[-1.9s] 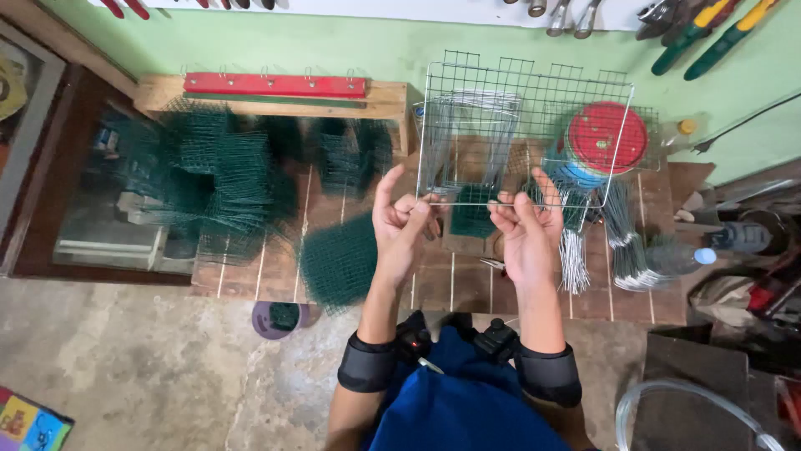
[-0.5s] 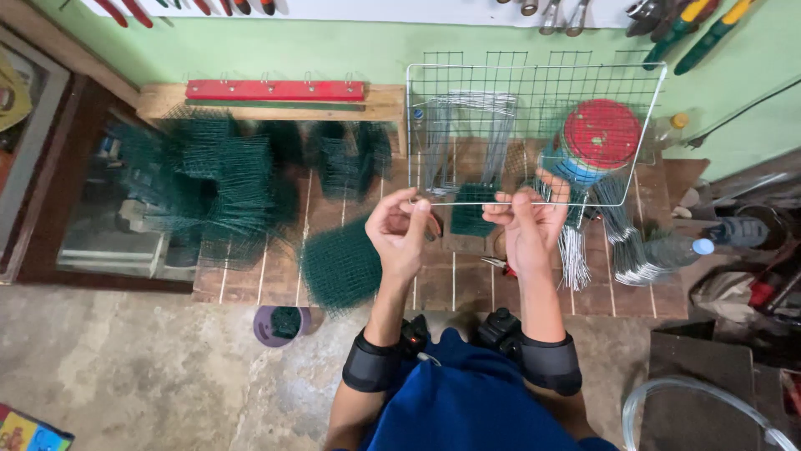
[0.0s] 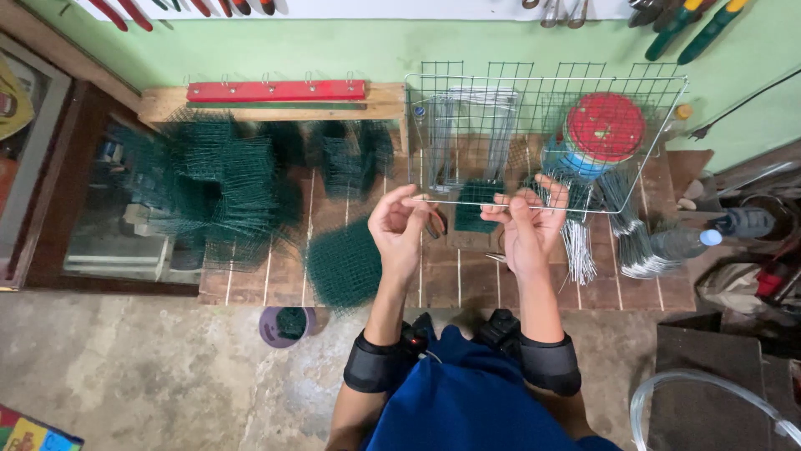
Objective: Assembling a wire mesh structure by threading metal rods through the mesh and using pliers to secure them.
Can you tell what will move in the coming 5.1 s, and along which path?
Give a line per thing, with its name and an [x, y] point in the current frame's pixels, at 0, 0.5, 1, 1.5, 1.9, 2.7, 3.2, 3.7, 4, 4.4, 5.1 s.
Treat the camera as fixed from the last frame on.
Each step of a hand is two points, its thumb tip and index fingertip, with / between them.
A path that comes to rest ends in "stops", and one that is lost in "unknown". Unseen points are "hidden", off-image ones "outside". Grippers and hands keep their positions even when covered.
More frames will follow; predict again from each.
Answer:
green wire mesh panel with rectangular metal frame: [534, 140] [514, 148] [520, 151] [541, 162] [543, 167] [549, 166] [546, 167] [527, 152] [527, 152] [531, 159] [527, 161]
left hand: [422, 207]/[414, 187] [405, 207]/[398, 201] [424, 226]/[412, 197] [430, 222]/[401, 200] [437, 224]/[415, 225] [436, 229]/[417, 209] [425, 222]/[403, 210] [450, 231]/[446, 189] [448, 228]/[444, 190] [439, 214]/[439, 194] [435, 216]/[436, 203]
right hand: [517, 201]/[541, 177] [499, 207]/[519, 185] [517, 211]/[536, 189] [521, 225]/[543, 205] [528, 226]/[549, 206] [541, 226]/[565, 205] [529, 224]/[550, 203] [531, 211]/[547, 190] [527, 212]/[543, 190] [514, 217]/[534, 197] [512, 219]/[533, 198]

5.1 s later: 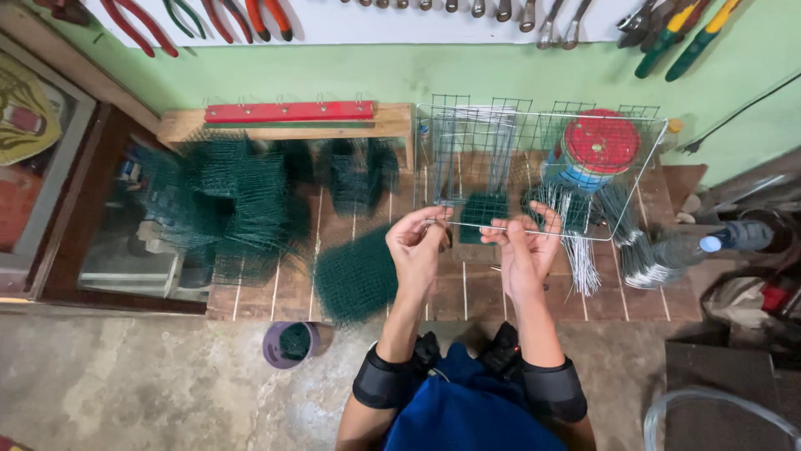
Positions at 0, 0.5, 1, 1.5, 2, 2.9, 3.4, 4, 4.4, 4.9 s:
green wire mesh panel with rectangular metal frame: [527, 168] [523, 163] [527, 167] [522, 168] [511, 171] [518, 170] [532, 160] [560, 151] [559, 144] [571, 147]
left hand: [440, 221]/[442, 209] [455, 236]/[441, 198] [447, 227]/[435, 206] [441, 231]/[434, 206] [434, 225]/[426, 205] [465, 233]/[461, 213] [481, 219]/[474, 196] [511, 213]/[501, 183] [523, 215]/[500, 174] [522, 204]/[506, 174]
right hand: [514, 223]/[534, 203] [519, 219]/[535, 197] [506, 224]/[525, 202] [507, 226]/[526, 206] [500, 230]/[515, 208] [515, 229]/[519, 212] [530, 217]/[536, 202] [557, 205]/[561, 191] [565, 198]/[563, 184] [563, 203]/[568, 189]

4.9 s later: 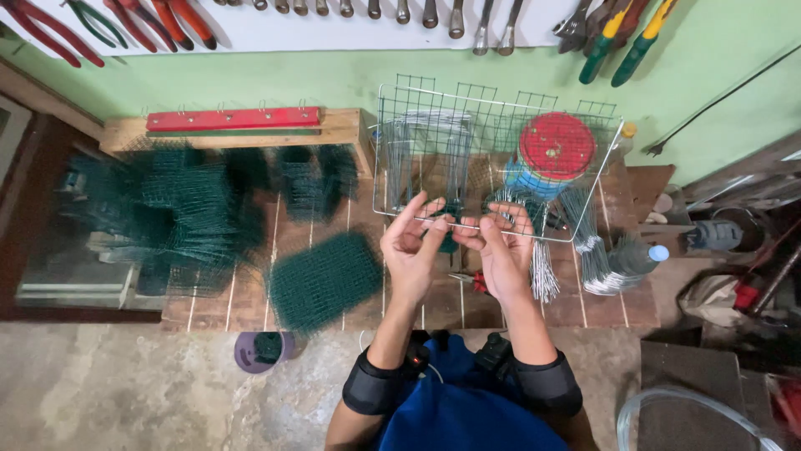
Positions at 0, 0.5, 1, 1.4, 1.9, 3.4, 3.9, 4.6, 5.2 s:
green wire mesh panel with rectangular metal frame: [491, 163] [485, 167] [482, 169] [481, 171] [474, 175] [480, 180] [488, 171] [485, 175] [494, 173]
left hand: [441, 224]/[425, 192] [438, 227]/[421, 197] [461, 244]/[450, 200] [452, 233]/[446, 214] [446, 238]/[446, 213] [455, 243]/[455, 219] [462, 232]/[462, 209] [461, 231]/[462, 206] [466, 237]/[466, 208]
right hand: [488, 221]/[494, 205] [485, 225]/[491, 210] [494, 220]/[495, 207] [485, 225]/[490, 209] [473, 238]/[484, 215] [468, 240]/[493, 224] [476, 235]/[494, 220] [476, 236]/[493, 215] [483, 238]/[504, 219]

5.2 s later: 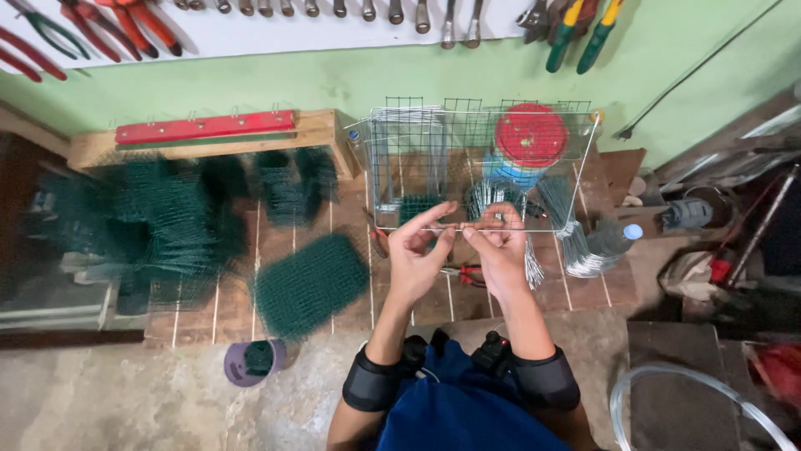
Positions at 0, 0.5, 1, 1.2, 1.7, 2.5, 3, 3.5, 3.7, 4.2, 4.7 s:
green wire mesh panel with rectangular metal frame: [474, 168] [476, 165] [449, 160] [439, 164] [421, 177] [420, 182] [421, 170] [406, 168] [406, 173] [409, 193] [376, 172]
left hand: [451, 231]/[449, 203] [454, 233]/[451, 201] [432, 226]/[431, 197] [448, 238]/[445, 204] [435, 247]/[423, 212] [430, 244]/[426, 220] [419, 236]/[417, 207] [408, 232]/[404, 205] [408, 235]/[409, 216] [398, 244]/[402, 225] [383, 234]/[379, 214]
right hand: [469, 232]/[487, 213] [471, 229]/[488, 212] [485, 222]/[483, 203] [477, 223]/[476, 204] [464, 234]/[464, 204] [452, 241]/[454, 221] [440, 246]/[449, 209] [433, 239]/[435, 230] [429, 240]/[463, 209] [423, 238]/[448, 224] [415, 248]/[435, 217]

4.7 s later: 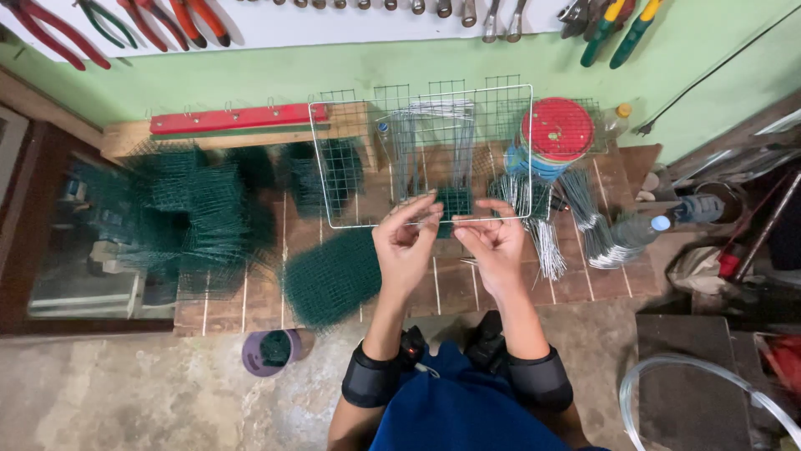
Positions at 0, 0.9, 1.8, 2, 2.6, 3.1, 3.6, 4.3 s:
green wire mesh panel with rectangular metal frame: [425, 155] [434, 164] [427, 152] [433, 154] [426, 148] [423, 148] [429, 169] [402, 149]
left hand: [435, 217]/[432, 196] [452, 232]/[447, 217] [451, 223]/[441, 195] [454, 221]/[446, 197] [444, 217]/[435, 190] [444, 219]/[436, 193] [449, 221]/[443, 207] [430, 218]/[428, 197]
right hand: [459, 232]/[480, 201] [472, 234]/[521, 217] [464, 218]/[511, 189] [469, 212]/[514, 187] [465, 220]/[486, 185] [467, 216]/[502, 177] [471, 214]/[500, 187] [471, 214]/[477, 196]

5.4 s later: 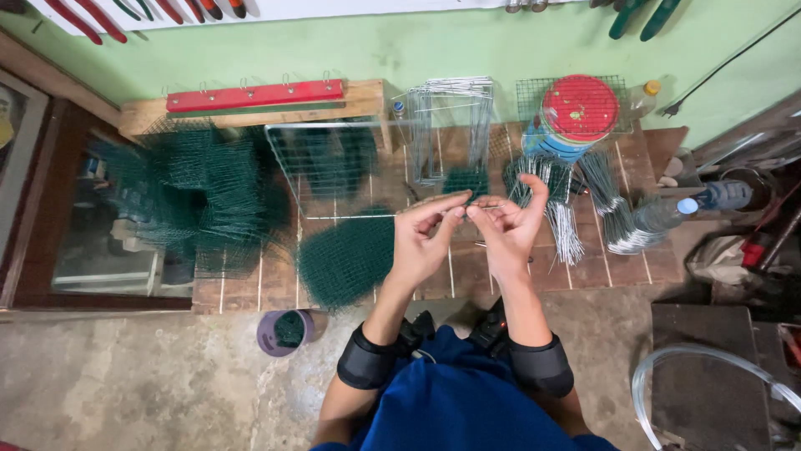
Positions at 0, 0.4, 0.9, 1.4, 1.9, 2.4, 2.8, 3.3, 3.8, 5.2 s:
green wire mesh panel with rectangular metal frame: [400, 165] [399, 146] [398, 145] [392, 144] [395, 145] [400, 152] [401, 155] [397, 167] [403, 161] [375, 151]
left hand: [459, 212]/[465, 195] [453, 205]/[456, 184] [457, 206]/[459, 186] [457, 210]/[451, 182] [457, 211]/[453, 190] [461, 210]/[459, 196] [465, 213]/[462, 198] [464, 213]/[464, 199] [463, 218]/[463, 204] [438, 211]/[427, 185]
right hand: [472, 210]/[517, 176] [476, 215]/[508, 170] [476, 208]/[508, 196] [474, 210]/[506, 193] [479, 209]/[512, 189] [487, 209]/[518, 178] [484, 211]/[515, 182] [483, 210]/[508, 186] [484, 212]/[501, 189] [471, 211]/[474, 198]

